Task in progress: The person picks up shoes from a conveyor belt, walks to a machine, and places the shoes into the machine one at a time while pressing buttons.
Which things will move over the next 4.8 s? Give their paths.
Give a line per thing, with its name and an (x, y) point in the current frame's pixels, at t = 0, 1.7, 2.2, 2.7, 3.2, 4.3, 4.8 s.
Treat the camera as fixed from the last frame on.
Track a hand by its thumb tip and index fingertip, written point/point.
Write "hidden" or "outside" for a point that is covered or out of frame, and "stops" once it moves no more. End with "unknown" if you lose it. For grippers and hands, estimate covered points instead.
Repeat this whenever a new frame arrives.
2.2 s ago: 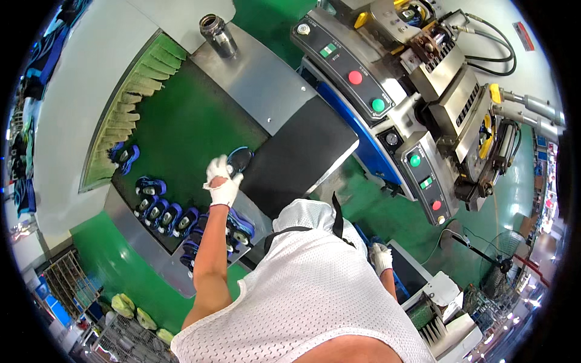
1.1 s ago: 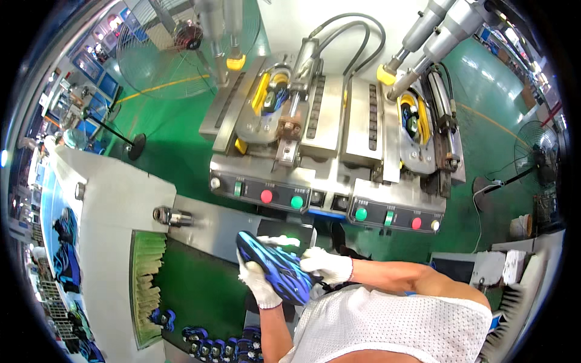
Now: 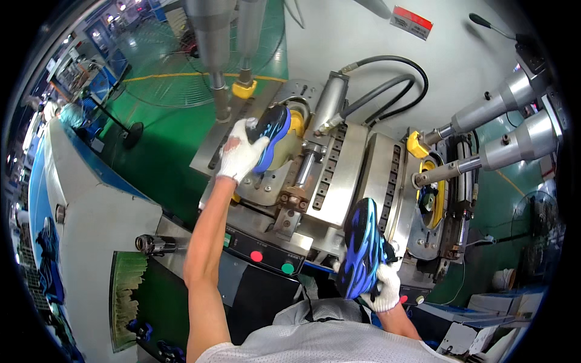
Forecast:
black and blue sneaker: (365, 250) (275, 139) hidden hidden hidden hidden hidden
black and blue sneaker: (271, 136) (245, 352) stops
black and blue sneaker: (428, 199) (428, 199) (428, 199) (428, 199) (428, 199) (307, 327) (263, 336)
black and blue sneaker: outside outside outside (239, 320) (410, 308) (415, 177) hidden
left hand: (266, 141)/(249, 122) outside outside (256, 334)/(253, 331) (426, 247)/(429, 222) (298, 333)/(288, 318) (264, 341)/(247, 340)
right hand: (378, 266)/(359, 246) (321, 247)/(314, 229) (295, 302)/(291, 278) (259, 339)/(253, 319) (392, 331)/(405, 315) (412, 178)/(418, 180) (391, 230)/(408, 211)

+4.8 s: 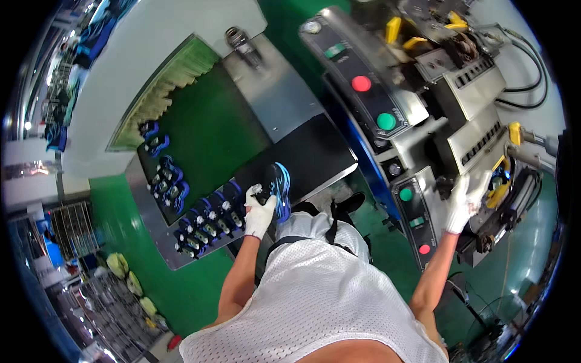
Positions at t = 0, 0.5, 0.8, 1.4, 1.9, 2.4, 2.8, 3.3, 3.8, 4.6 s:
black and blue sneaker: (233, 201) (233, 201) (239, 202) (280, 197) (287, 330) (339, 362) hidden hidden hidden hidden
black and blue sneaker: (276, 191) (256, 190) (254, 189) (299, 216) (259, 346) outside outside hidden hidden hidden
black and blue sneaker: (178, 195) (178, 195) (178, 195) hidden hidden hidden hidden (182, 200) (195, 176) (428, 181)
left hand: (273, 198)/(255, 187) (260, 211)/(250, 201) (250, 214)/(233, 204) (268, 204)/(272, 184) (272, 323)/(301, 326) (319, 349)/(342, 349) (228, 155)/(226, 146) (176, 199)/(171, 202) (193, 182)/(190, 178) (358, 108)/(364, 81)
right hand: (465, 173)/(485, 171) (308, 200)/(319, 172) (254, 205)/(255, 183) (292, 228)/(317, 221) (249, 348)/(263, 353) outside (333, 253)/(353, 245) (340, 243)/(355, 233) (220, 193)/(227, 164) (436, 217)/(416, 164)

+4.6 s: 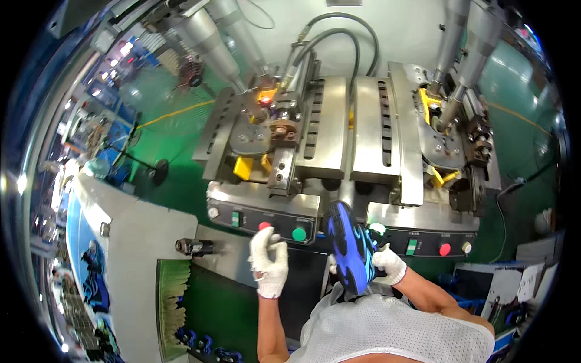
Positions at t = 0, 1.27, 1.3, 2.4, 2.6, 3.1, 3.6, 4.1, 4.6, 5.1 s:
black and blue sneaker: hidden (279, 121) (279, 121) (259, 274) (279, 311) (291, 340) (286, 333) stops
black and blue sneaker: (350, 247) (346, 219) (347, 220) (287, 123) (291, 113) (280, 124) (263, 140) hidden hidden hidden
black and blue sneaker: outside outside outside outside outside outside outside outside (240, 325) (409, 277)
left hand: (281, 245)/(269, 231) (270, 156)/(271, 139) (271, 152)/(273, 136) (264, 284)/(247, 272) (283, 317)/(266, 313) (295, 339)/(283, 344) (268, 347)/(260, 348) outside (251, 331)/(244, 328) (401, 278)/(412, 262)
right hand: (372, 262)/(338, 243) (358, 233)/(344, 217) (359, 234)/(345, 216) (287, 113)/(290, 110) (286, 116)/(290, 118) (259, 126)/(264, 109) (322, 226)/(305, 199) (315, 282)/(303, 261) (291, 332)/(288, 306) (407, 294)/(410, 273)

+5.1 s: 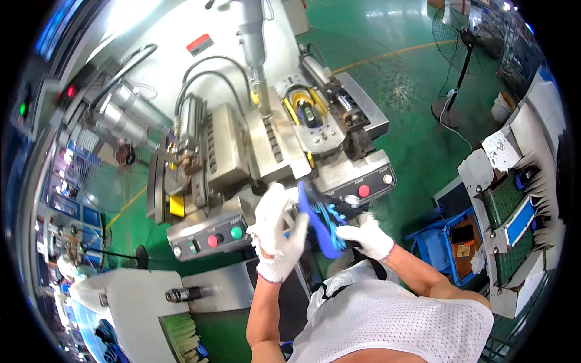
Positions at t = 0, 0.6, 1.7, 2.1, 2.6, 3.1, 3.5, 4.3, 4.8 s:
black and blue sneaker: (300, 339) (300, 339) (300, 339) (300, 339) (299, 344) (288, 326) (387, 278) (514, 203) hidden
black and blue sneaker: (308, 113) (305, 117) (275, 303) (273, 344) (265, 347) (261, 320) (460, 283) hidden hidden
black and blue sneaker: (325, 216) (400, 185) (309, 93) hidden hidden hidden hidden hidden hidden
left hand: (301, 215)/(286, 194) (304, 117)/(288, 117) (291, 313)/(282, 320) (300, 330)/(293, 340) (308, 340)/(297, 349) (296, 331)/(280, 330) (383, 295)/(377, 271) (489, 235)/(489, 221) outside
right hand: (337, 231)/(333, 215) (401, 210)/(396, 195) (301, 107)/(308, 102) (309, 220)/(289, 207) (308, 334)/(290, 324) (301, 315)/(300, 301) (418, 288)/(427, 269) (526, 235)/(535, 229) (377, 253)/(376, 244)

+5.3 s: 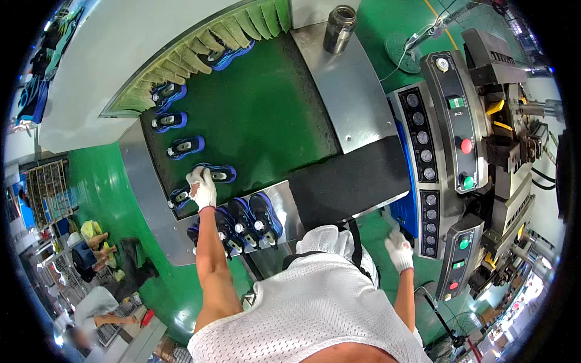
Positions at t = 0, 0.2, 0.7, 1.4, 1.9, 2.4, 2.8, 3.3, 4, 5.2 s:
black and blue sneaker: hidden hidden hidden (535, 135) (535, 135) (511, 110) (530, 119) (449, 149) (314, 220) (320, 213)
black and blue sneaker: (216, 174) (259, 168) (442, 205) (488, 224) (499, 230) (494, 234) (488, 220) (481, 97) (493, 100) hidden
black and blue sneaker: (265, 218) (265, 218) (265, 218) (265, 218) (265, 218) (265, 218) (265, 218) (265, 218) (265, 218) (273, 201)
left hand: (207, 172)/(202, 170) (259, 173)/(252, 167) (467, 200)/(489, 181) (482, 161)/(495, 149) (498, 115)/(505, 112) (490, 101)/(500, 94) (512, 104)/(520, 91) (408, 158)/(409, 130) (307, 221)/(292, 214) (275, 209)/(265, 194)
right hand: (385, 243)/(392, 233) (344, 219)/(352, 191) (443, 230)/(437, 217) (485, 243)/(484, 224) (502, 249)/(494, 219) (497, 248)/(487, 225) (490, 235)/(483, 219) (496, 103)/(496, 103) (491, 90)/(494, 88) (316, 219)/(325, 200)

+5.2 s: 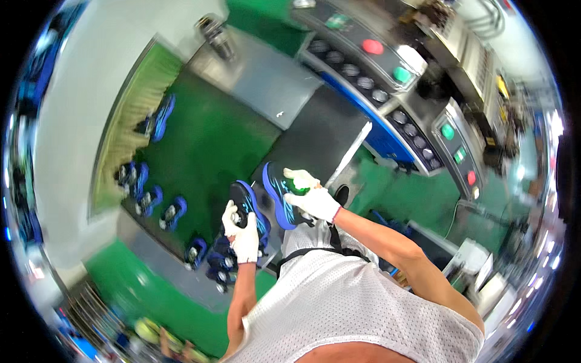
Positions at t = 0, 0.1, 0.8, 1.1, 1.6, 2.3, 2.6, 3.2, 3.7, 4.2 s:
black and blue sneaker: (283, 194) (308, 206) (419, 356) (410, 346) (458, 318) stops
black and blue sneaker: hidden hidden hidden hidden hidden hidden hidden (514, 124) (473, 95) (490, 121)
black and blue sneaker: (249, 210) (261, 207) (447, 316) (450, 312) hidden hidden hidden (463, 299) stops
black and blue sneaker: (195, 252) (195, 252) (195, 252) (195, 252) (195, 252) (200, 255) (234, 188) (469, 182) (461, 208) (481, 104)
left hand: (252, 216)/(236, 208) (265, 215)/(251, 198) (440, 323)/(458, 315) (441, 321)/(455, 312) (315, 189)/(307, 183) (188, 258)/(186, 259) (236, 198)/(231, 194) (489, 125)/(495, 106) (471, 95)/(468, 79) (461, 115)/(462, 97)
right hand: (288, 202)/(289, 180) (309, 212)/(315, 189) (412, 356)/(415, 361) (416, 345)/(413, 351) (411, 232)/(415, 223) (386, 199)/(392, 186) (308, 200)/(306, 165) (476, 199)/(473, 187) (466, 219)/(469, 212) (488, 106)/(482, 111)

